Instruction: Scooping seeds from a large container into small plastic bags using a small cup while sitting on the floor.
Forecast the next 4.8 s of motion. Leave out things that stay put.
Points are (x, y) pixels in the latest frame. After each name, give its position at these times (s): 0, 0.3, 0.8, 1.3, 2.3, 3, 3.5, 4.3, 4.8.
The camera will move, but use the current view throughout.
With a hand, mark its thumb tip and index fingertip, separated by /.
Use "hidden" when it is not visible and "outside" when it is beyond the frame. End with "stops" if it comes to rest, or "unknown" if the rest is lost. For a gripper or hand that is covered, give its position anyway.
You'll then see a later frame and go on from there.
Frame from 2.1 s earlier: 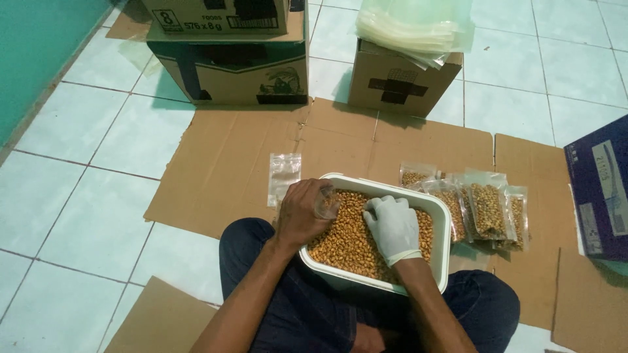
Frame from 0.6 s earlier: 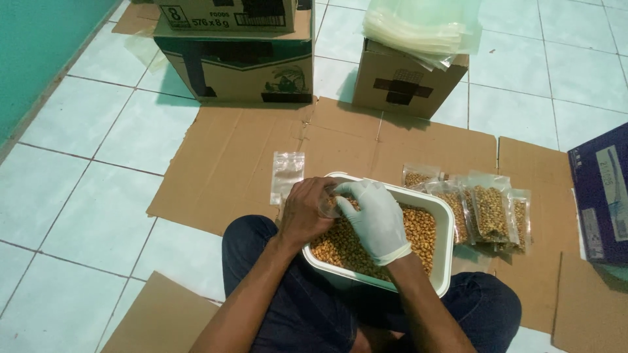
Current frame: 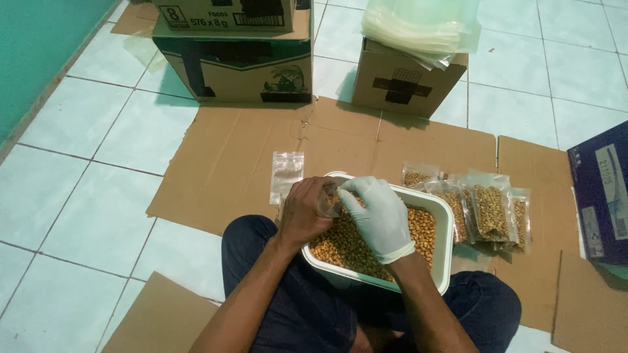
left hand: (333, 211)/(335, 183) (342, 206)/(334, 184) (342, 201)/(335, 182) (345, 201)/(334, 182) (340, 205)/(334, 184) (342, 200)/(330, 181) (342, 204)/(332, 182) (331, 210)/(334, 180) (333, 211)/(335, 181)
right hand: (341, 194)/(342, 190) (374, 198)/(372, 193) (376, 219)/(380, 213) (380, 204)/(381, 192) (384, 203)/(383, 196) (392, 214)/(394, 213) (355, 196)/(355, 190) (341, 194)/(339, 188) (343, 192)/(342, 185)

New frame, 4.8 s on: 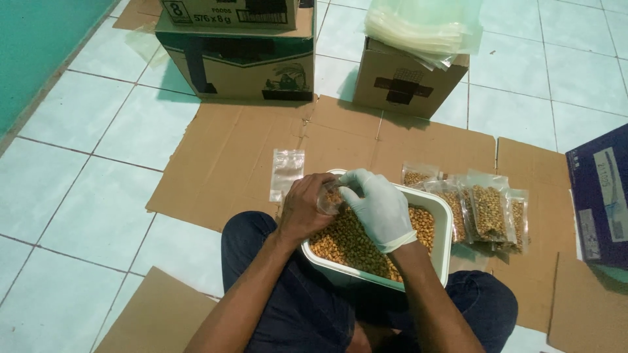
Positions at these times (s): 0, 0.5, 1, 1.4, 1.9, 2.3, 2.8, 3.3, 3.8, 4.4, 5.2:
clear plastic bag: (329, 199) (330, 199) (324, 201) (313, 199) (317, 196) (315, 194) (306, 185) (288, 181) (312, 196) (315, 200) (321, 201)
left hand: (334, 209)/(336, 178) (350, 212)/(333, 179) (348, 216)/(328, 179) (343, 217)/(326, 180) (340, 216)/(327, 179) (334, 211)/(328, 176) (328, 193)/(319, 170) (310, 180)/(299, 161) (336, 204)/(324, 179) (329, 204)/(328, 182) (340, 208)/(329, 185)
right hand: (344, 190)/(343, 183) (367, 185)/(365, 181) (378, 217)/(385, 206) (382, 207)/(382, 205) (343, 189)/(341, 184) (334, 184)/(335, 179) (374, 217)/(378, 206) (374, 209)/(378, 210) (371, 202)/(372, 201) (327, 195)/(329, 190) (375, 213)/(377, 209)

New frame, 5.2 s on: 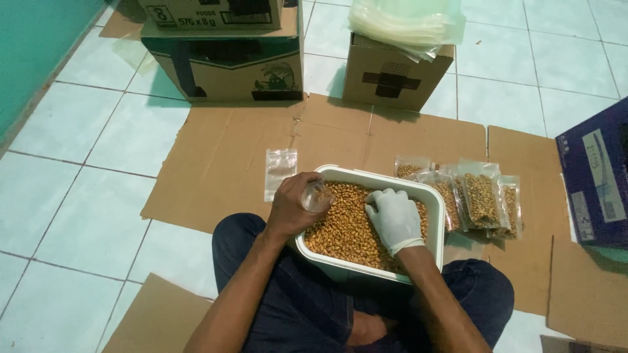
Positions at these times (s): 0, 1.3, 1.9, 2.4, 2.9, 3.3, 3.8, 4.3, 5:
left hand: (334, 203)/(321, 181) (336, 207)/(322, 179) (337, 207)/(323, 180) (338, 206)/(323, 180) (320, 210)/(323, 181) (331, 209)/(323, 179) (338, 208)/(320, 180) stops
right hand: (369, 207)/(371, 203) (346, 190)/(346, 184) (363, 204)/(365, 203) (360, 197)/(360, 196) (324, 194)/(326, 191) (337, 188)/(338, 185) (357, 208)/(360, 201) (361, 206)/(362, 208) (367, 204)/(368, 205)

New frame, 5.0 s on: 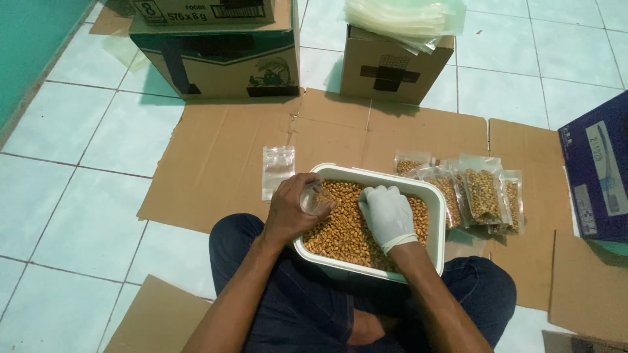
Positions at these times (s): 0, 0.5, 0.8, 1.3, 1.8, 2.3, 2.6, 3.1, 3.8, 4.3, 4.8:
left hand: (333, 205)/(318, 179) (327, 208)/(319, 180) (329, 206)/(318, 180) (333, 204)/(318, 181) (334, 205)/(319, 180) (321, 207)/(320, 181) (333, 209)/(320, 182) (333, 207)/(318, 181) (333, 208)/(318, 182) (319, 213)/(318, 182) (320, 212)/(317, 182)
right hand: (366, 203)/(366, 204) (322, 190)/(321, 185) (351, 189)/(348, 183) (380, 212)/(380, 208) (364, 197)/(363, 192) (324, 195)/(323, 190) (355, 191)/(354, 185) (363, 214)/(368, 204) (360, 198)/(359, 191) (318, 195)/(319, 186) (325, 191)/(324, 182)

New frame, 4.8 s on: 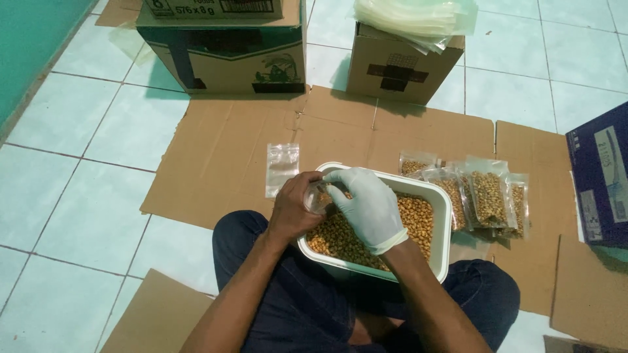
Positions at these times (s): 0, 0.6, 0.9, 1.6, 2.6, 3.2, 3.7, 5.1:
left hand: (324, 209)/(322, 178) (331, 208)/(325, 178) (337, 204)/(323, 178) (337, 202)/(322, 177) (327, 201)/(317, 176) (329, 202)/(321, 178) (329, 202)/(320, 177) (326, 207)/(322, 178)
right hand: (331, 188)/(330, 178) (334, 186)/(332, 178) (382, 192)/(379, 185) (399, 210)/(399, 207) (328, 183)/(326, 177) (384, 211)/(386, 200) (379, 210)/(383, 202) (328, 189)/(330, 183)

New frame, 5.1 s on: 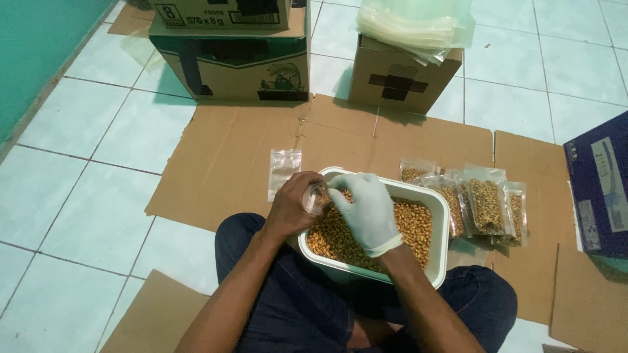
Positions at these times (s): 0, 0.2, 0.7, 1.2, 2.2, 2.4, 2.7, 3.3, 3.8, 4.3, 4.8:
clear plastic bag: (315, 200) (311, 200) (312, 199) (317, 201) (320, 201) (318, 201) (316, 200) (284, 177) (288, 167) (313, 174) (314, 172)
left hand: (327, 209)/(323, 181) (321, 209)/(324, 181) (328, 205)/(320, 180) (333, 205)/(326, 184) (336, 207)/(327, 182) (334, 206)/(326, 182) (332, 205)/(326, 181) (307, 177)/(296, 158) (302, 147)/(296, 130) (314, 140)/(316, 129) (309, 140)/(313, 125)
right hand: (329, 191)/(331, 186) (321, 194)/(323, 188) (389, 199)/(388, 194) (376, 213)/(378, 212) (340, 198)/(342, 193) (333, 198)/(335, 193) (329, 200)/(331, 192) (383, 202)/(382, 199) (308, 233)/(334, 167) (315, 218)/(334, 185) (343, 195)/(332, 189)

